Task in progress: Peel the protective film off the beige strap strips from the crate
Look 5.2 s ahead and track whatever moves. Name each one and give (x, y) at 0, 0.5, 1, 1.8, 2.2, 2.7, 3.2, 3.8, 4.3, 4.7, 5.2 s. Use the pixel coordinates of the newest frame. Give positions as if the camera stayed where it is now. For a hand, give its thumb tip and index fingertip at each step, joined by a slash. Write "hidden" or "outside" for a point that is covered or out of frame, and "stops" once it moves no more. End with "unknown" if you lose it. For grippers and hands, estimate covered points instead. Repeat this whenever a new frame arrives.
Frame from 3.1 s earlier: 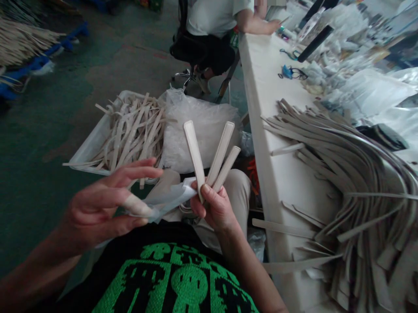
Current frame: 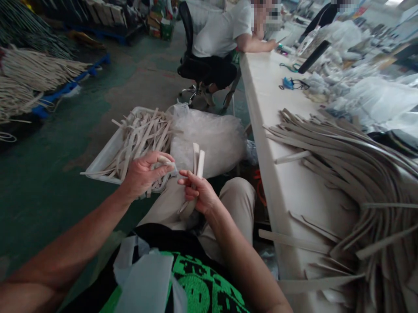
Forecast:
beige strap strip: (195, 163) (190, 157) (188, 142) (173, 183) (169, 184) (165, 185) (159, 189) (140, 187) (142, 189) (143, 191) (138, 195)
beige strap strip: (200, 165) (194, 159) (190, 156) (178, 187) (174, 188) (172, 188) (181, 190) (166, 190) (168, 191) (169, 191) (159, 198)
beige strap strip: (201, 170) (195, 164) (192, 161) (182, 190) (177, 190) (176, 190) (185, 190) (172, 191) (172, 191) (173, 193) (164, 199)
translucent plastic sleeve: (170, 169) (174, 186) (174, 185) (145, 163) (144, 163) (146, 171) (128, 175) (83, 176) (83, 178) (78, 179) (82, 179)
left hand: (172, 167)/(171, 168) (173, 203)/(176, 206) (177, 195)/(171, 197) (154, 162)/(152, 166) (156, 163)/(152, 168) (155, 171)/(155, 174) (148, 183)/(150, 185) (132, 182)/(131, 188) (132, 186)/(129, 191) (128, 181)/(122, 188) (125, 185)/(121, 193)
right hand: (186, 170)/(181, 172) (174, 175)/(176, 169) (172, 174)/(174, 171) (175, 201)/(173, 220) (168, 200)/(171, 217) (166, 200)/(169, 217) (172, 199)/(175, 209) (166, 205)/(170, 203) (162, 197)/(167, 213) (164, 198)/(165, 199) (159, 206)/(163, 212)

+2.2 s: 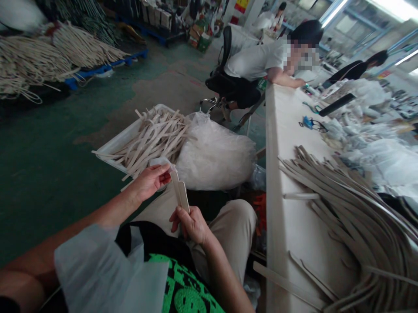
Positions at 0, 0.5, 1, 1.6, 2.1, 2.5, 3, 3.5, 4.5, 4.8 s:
beige strap strip: (178, 190) (174, 190) (168, 192) (150, 184) (152, 187) (151, 189) (145, 192) (144, 193) (144, 215) (136, 208)
beige strap strip: (182, 195) (179, 194) (188, 199) (174, 195) (176, 196) (175, 196) (163, 200) (171, 204) (168, 197) (152, 213)
beige strap strip: (184, 198) (183, 198) (191, 200) (179, 197) (179, 197) (178, 199) (167, 202) (175, 205) (192, 219) (166, 232)
translucent plastic sleeve: (161, 163) (161, 171) (143, 171) (103, 160) (104, 162) (97, 161) (100, 162) (92, 165) (109, 175) (100, 168)
left hand: (172, 166)/(167, 169) (170, 174)/(167, 176) (160, 184)/(159, 185) (144, 177)/(141, 182) (144, 182)/(139, 186) (139, 175)/(132, 180) (136, 178)/(129, 185) (127, 176)/(122, 183) (125, 180)/(124, 183) (118, 182)/(118, 183)
right hand: (175, 206)/(170, 223) (173, 205)/(169, 223) (178, 206)/(176, 216) (170, 210)/(174, 209) (171, 202)/(168, 218) (170, 202)/(169, 203) (161, 207)/(162, 215) (165, 206)/(161, 218) (183, 219)/(175, 236) (157, 231)/(153, 240)

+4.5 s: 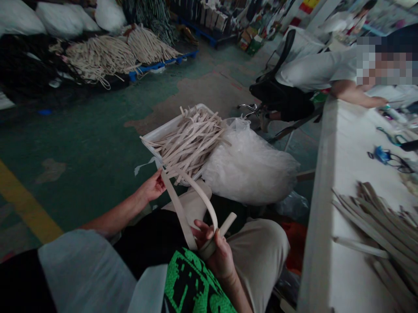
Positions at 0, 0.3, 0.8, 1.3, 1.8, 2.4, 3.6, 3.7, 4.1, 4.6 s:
beige strap strip: (178, 207) (171, 198) (173, 193) (174, 188) (180, 186) (184, 191) (191, 197) (191, 199) (167, 195) (214, 219)
beige strap strip: (204, 198) (186, 209) (182, 198) (182, 186) (187, 186) (196, 192) (209, 190) (219, 188) (241, 201) (247, 195)
beige strap strip: (225, 228) (196, 231) (197, 217) (195, 209) (190, 203) (206, 211) (219, 205) (232, 206) (254, 207) (254, 203)
translucent plastic sleeve: (153, 162) (149, 154) (162, 172) (170, 176) (177, 180) (177, 180) (188, 195) (191, 199) (167, 195) (214, 219)
left hand: (164, 169)/(163, 172) (159, 169)/(159, 170) (171, 191)/(170, 192) unknown
right hand: (217, 225)/(205, 238) (190, 228)/(182, 233) (187, 213)/(182, 219) (189, 210)/(185, 217) (190, 208)/(186, 213) (196, 207)/(190, 213) (201, 206)/(199, 207) (208, 209)/(205, 210) (239, 205)/(228, 208) (238, 198)/(232, 199)

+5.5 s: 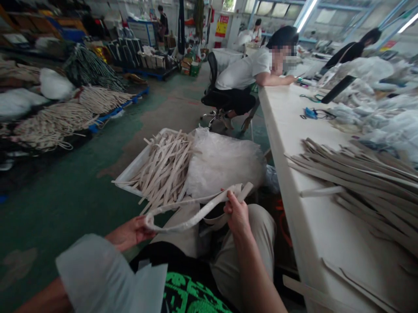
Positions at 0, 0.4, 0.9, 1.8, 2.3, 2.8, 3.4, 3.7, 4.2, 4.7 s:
beige strap strip: (186, 224) (73, 150) hidden hidden hidden hidden hidden hidden hidden hidden
beige strap strip: (235, 190) (226, 192) (223, 187) (222, 192) (203, 201) (216, 195) (220, 192) (208, 189) (211, 192) (184, 197)
beige strap strip: (244, 192) (238, 193) (237, 190) (230, 192) (206, 205) (218, 198) (222, 193) (218, 193) (218, 194) (197, 214)
translucent plastic sleeve: (186, 224) (73, 150) hidden hidden hidden hidden hidden hidden hidden hidden
translucent plastic sleeve: hidden hidden hidden (190, 220) (181, 215) (193, 204) (196, 211) (193, 215) (191, 198) (168, 185)
left hand: (149, 221)/(152, 222) (83, 142)/(79, 136) (178, 168)/(174, 168) (184, 213)/(181, 220) (187, 223)/(181, 222) (191, 199)/(184, 203) (198, 229)/(196, 229) (197, 234)/(191, 239) (179, 198)/(175, 204) (167, 182)/(170, 182)
right hand: (230, 189)/(227, 193) (228, 191)/(221, 194) (224, 188)/(218, 192) (219, 190)/(213, 196) (194, 214)/(191, 212) (203, 202)/(202, 209) (206, 194)/(205, 202) (204, 197)/(202, 203) (212, 194)/(205, 201) (189, 218)/(184, 225)

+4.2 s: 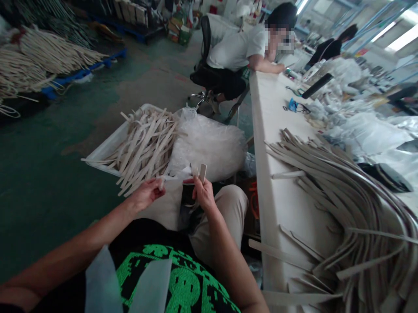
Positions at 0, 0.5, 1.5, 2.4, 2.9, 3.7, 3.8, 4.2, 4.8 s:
beige strap strip: (195, 172) (168, 176) (174, 174) (160, 188) (146, 182) (154, 188) (161, 191) (164, 192) (164, 196)
beige strap strip: (202, 174) (180, 192) (195, 183) (186, 192) (176, 191) (174, 191) (184, 192) (188, 192) (190, 187)
translucent plastic sleeve: (175, 177) (150, 164) (142, 164) (135, 174) (128, 174) (145, 183) (140, 179) (137, 179) (151, 185)
left hand: (163, 177)/(158, 183) (150, 161)/(153, 160) (150, 163)/(146, 167) (154, 180)/(149, 184) (155, 188)/(157, 191) (156, 189)/(158, 193) (153, 186)/(153, 192) (155, 188)/(155, 193) (157, 189)/(155, 193)
right hand: (196, 174)/(189, 181) (172, 195)/(167, 202) (184, 183)/(183, 194) (173, 194)/(178, 205) (169, 192)/(175, 204) (170, 194)/(174, 206) (170, 195)/(175, 207) (173, 195)/(178, 208) (176, 188)/(171, 192)

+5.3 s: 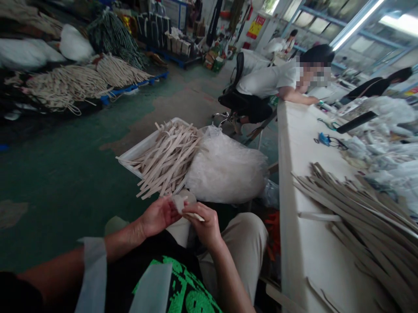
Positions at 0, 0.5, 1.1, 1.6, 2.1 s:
beige strap strip: (183, 202) (146, 201) (186, 226) (198, 217) (209, 204)
beige strap strip: (195, 217) (209, 213) (235, 197) (217, 203) (252, 201)
translucent plastic sleeve: (178, 203) (147, 214) (178, 235) (195, 228) (201, 221)
left hand: (173, 195)/(180, 199) (154, 165)/(156, 165) (177, 218)/(174, 226) (206, 219)/(204, 219) (173, 210)/(170, 214)
right hand: (183, 215)/(180, 215) (196, 212)/(186, 218) (223, 192)/(210, 191) (210, 197)/(202, 200) (236, 190)/(228, 188)

